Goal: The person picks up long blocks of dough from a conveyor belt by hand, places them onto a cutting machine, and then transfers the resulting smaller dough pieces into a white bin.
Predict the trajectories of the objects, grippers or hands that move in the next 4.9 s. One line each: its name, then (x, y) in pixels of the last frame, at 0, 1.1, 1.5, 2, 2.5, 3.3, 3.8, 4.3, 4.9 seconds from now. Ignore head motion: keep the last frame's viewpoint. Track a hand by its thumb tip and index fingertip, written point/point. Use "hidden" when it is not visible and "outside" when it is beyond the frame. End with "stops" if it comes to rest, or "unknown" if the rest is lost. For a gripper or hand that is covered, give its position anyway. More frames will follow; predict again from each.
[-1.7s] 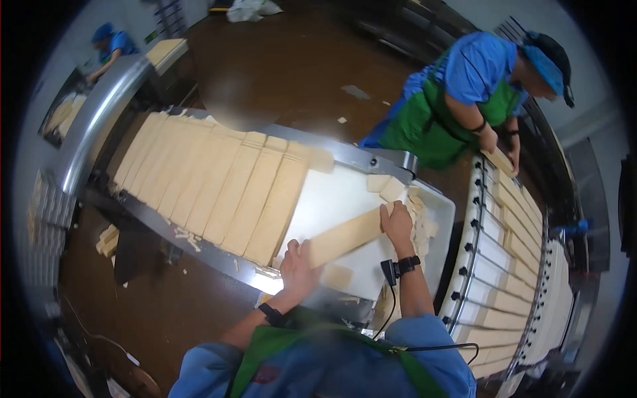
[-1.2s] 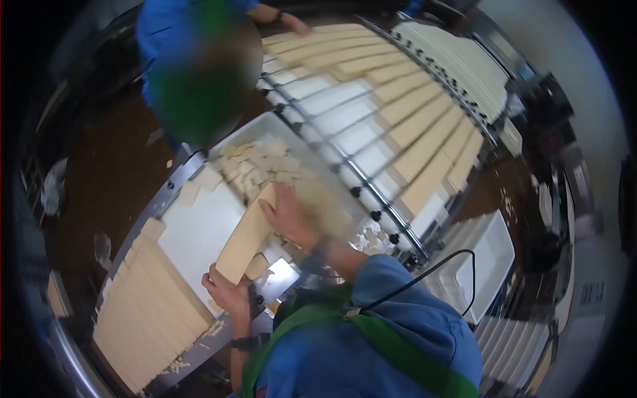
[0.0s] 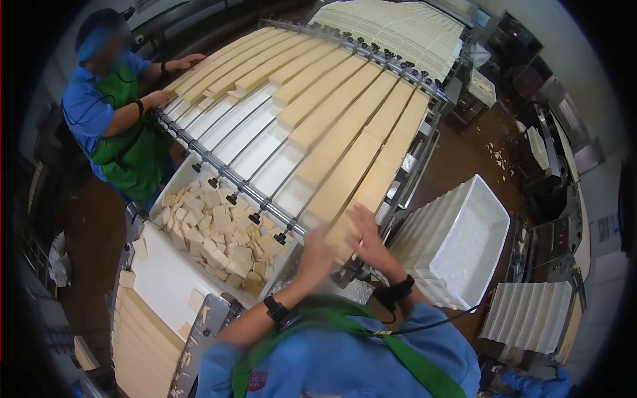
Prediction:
long dough block: (360, 211) (353, 216) (348, 222) (357, 208) (359, 210) (371, 188) stops
long dough block: (151, 333) (151, 333) (151, 333) (151, 333) (151, 333) (151, 333) (164, 310) (164, 305) (174, 274)
left hand: (334, 246)/(325, 222) (245, 286)/(239, 275) (238, 290)/(235, 278) (234, 294)/(231, 283) (236, 293)/(231, 284) (177, 344)/(167, 359) (171, 343)/(160, 353) (170, 336)/(159, 345) (173, 306)/(151, 304)
right hand: (346, 235)/(353, 210) (338, 255)/(332, 250) (342, 256)/(329, 249) (340, 251)/(330, 247) (335, 248)/(319, 228) (168, 322)/(150, 308) (124, 302)/(119, 294) (128, 292)/(125, 282) (153, 244)/(154, 226)

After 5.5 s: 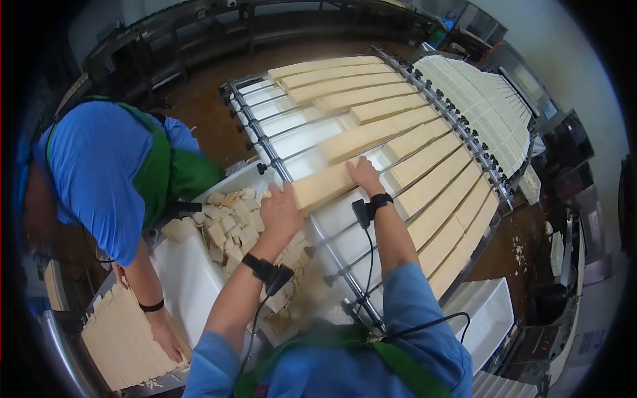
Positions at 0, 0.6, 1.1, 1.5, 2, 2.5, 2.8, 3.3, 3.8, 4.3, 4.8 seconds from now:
long dough block: (324, 185) (353, 170) hidden hidden hidden hidden (358, 170) (358, 170) (358, 170) hidden hidden
long dough block: (148, 328) (148, 328) (148, 328) (160, 323) (161, 315) (189, 300) (239, 267) (345, 211) (368, 196) hidden hidden
long dough block: hidden hidden (144, 334) (144, 334) (144, 334) (144, 334) (144, 334) (144, 334) (144, 334) (144, 334) (156, 325)
left hand: (302, 213)/(288, 182) (312, 192)/(300, 170) (206, 322)/(201, 313) (174, 363)/(158, 368) (174, 354)/(157, 358) (187, 340)/(164, 332) (212, 312)/(187, 295) (320, 231)/(306, 205) (316, 226)/(309, 206) (198, 338)/(191, 330) (164, 374)/(156, 377)
right hand: (347, 162)/(360, 156) (315, 192)/(324, 168) (215, 238)/(207, 227) (128, 299)/(120, 289) (130, 290)/(132, 280) (177, 270)/(184, 258) (258, 232)/(271, 220) (368, 190)/(384, 186) (317, 221)/(328, 197) (236, 252)/(229, 222) (136, 366)/(126, 353)

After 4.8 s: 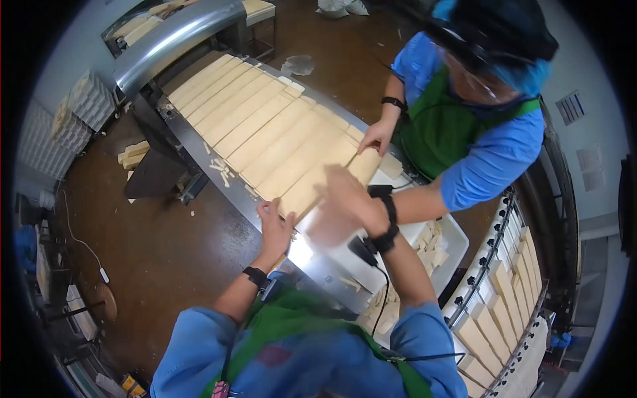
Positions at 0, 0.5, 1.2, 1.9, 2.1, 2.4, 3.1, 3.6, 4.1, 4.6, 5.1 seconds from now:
long dough block: (315, 181) (324, 182) (355, 213) (425, 281) (450, 330) (451, 346) (465, 353) hidden hidden hidden hidden
long dough block: (296, 164) (296, 164) (296, 164) (296, 164) (296, 164) (296, 164) (296, 164) (296, 164) (322, 180) (329, 182) (372, 223)
left hand: (290, 214)/(274, 199) (301, 217)/(283, 193) (321, 225)/(317, 199) (401, 275)/(417, 256) (436, 324)/(459, 309) (456, 351)/(470, 335) (449, 332)/(466, 326) (311, 225)/(298, 202) (309, 223)/(291, 198) (312, 224)/(298, 199) (332, 237)/(333, 206)
right hand: (318, 188)/(326, 170) (341, 140)/(354, 137) (393, 190)/(406, 190) (472, 302)/(476, 304) (485, 351)/(483, 349) (471, 355)/(467, 357) (447, 341)/(465, 339) (404, 229)/(417, 214) (347, 143)/(359, 137) (352, 150)/(365, 146) (404, 219)/(418, 222)

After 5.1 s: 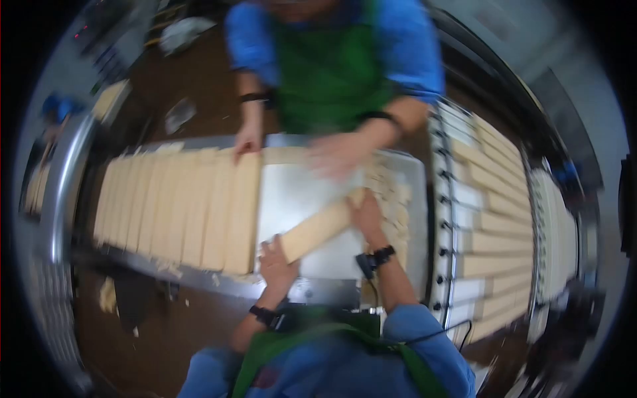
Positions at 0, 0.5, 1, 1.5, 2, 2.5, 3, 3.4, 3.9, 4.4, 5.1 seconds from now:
long dough block: (318, 227) (437, 274) (463, 290) (474, 291) (473, 288) (475, 288) (473, 287) (473, 287) (475, 287) stops
left hand: (296, 260)/(277, 235) (412, 290)/(426, 265) (470, 299)/(476, 283) (463, 295)/(481, 286) (392, 276)/(401, 262) (376, 310)/(380, 301) (375, 311)/(381, 297) (374, 306)/(378, 295) stops
right hand: (347, 199)/(362, 191) (485, 273)/(493, 273) (487, 281)/(493, 285) (460, 298)/(479, 289) (454, 300)/(462, 291) (458, 299)/(465, 295) (454, 299)/(463, 292) (457, 299)/(464, 294) (459, 293)/(466, 289) (460, 293)/(462, 289) (460, 293)/(461, 288)

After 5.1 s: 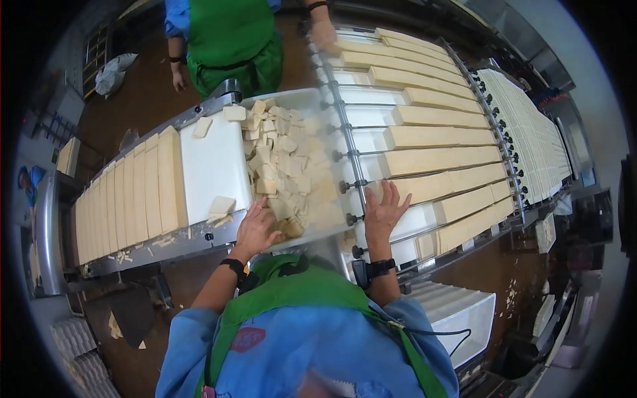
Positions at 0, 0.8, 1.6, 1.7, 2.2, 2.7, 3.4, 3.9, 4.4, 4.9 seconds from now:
long dough block: (171, 184) (171, 184) (137, 179) (139, 177) (147, 173) (187, 156) (395, 207) (419, 213) (422, 213) (411, 215)
left hand: (278, 232)/(274, 220) (243, 228)/(239, 222) (185, 213)/(162, 213) (186, 213)/(162, 212) (191, 211)/(167, 208) (210, 200)/(183, 188) (349, 240)/(354, 201) (387, 227)/(390, 203) (358, 222)/(379, 204) (279, 216)/(281, 204)
right hand: (370, 196)/(369, 189) (369, 197)/(375, 173) (170, 144)/(166, 129) (166, 140)/(165, 126) (171, 143)/(174, 133) (220, 127)/(234, 117) (440, 201)/(447, 201) (425, 212)/(440, 208) (376, 232)/(382, 215) (371, 232)/(372, 222)

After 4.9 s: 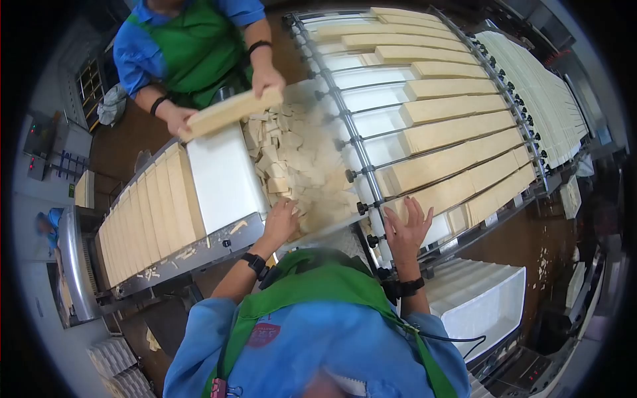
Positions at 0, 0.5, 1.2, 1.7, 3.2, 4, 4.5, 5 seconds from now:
long dough block: (183, 199) (183, 199) (183, 199) (183, 199) (240, 182) (351, 189) (402, 250) (403, 246)
left hand: (294, 214)/(295, 201) (294, 232)/(294, 223) (298, 236)/(294, 224) (298, 234)/(293, 222) (213, 219)/(189, 213) (297, 209)/(291, 175) (381, 285)/(393, 249) (384, 280)/(391, 244)
right hand: (387, 219)/(387, 209) (386, 223)/(387, 210) (389, 220)/(386, 208) (392, 215)/(388, 206) (198, 144)/(199, 131) (398, 157)/(418, 155) (450, 214)/(454, 223) (453, 214)/(464, 222)

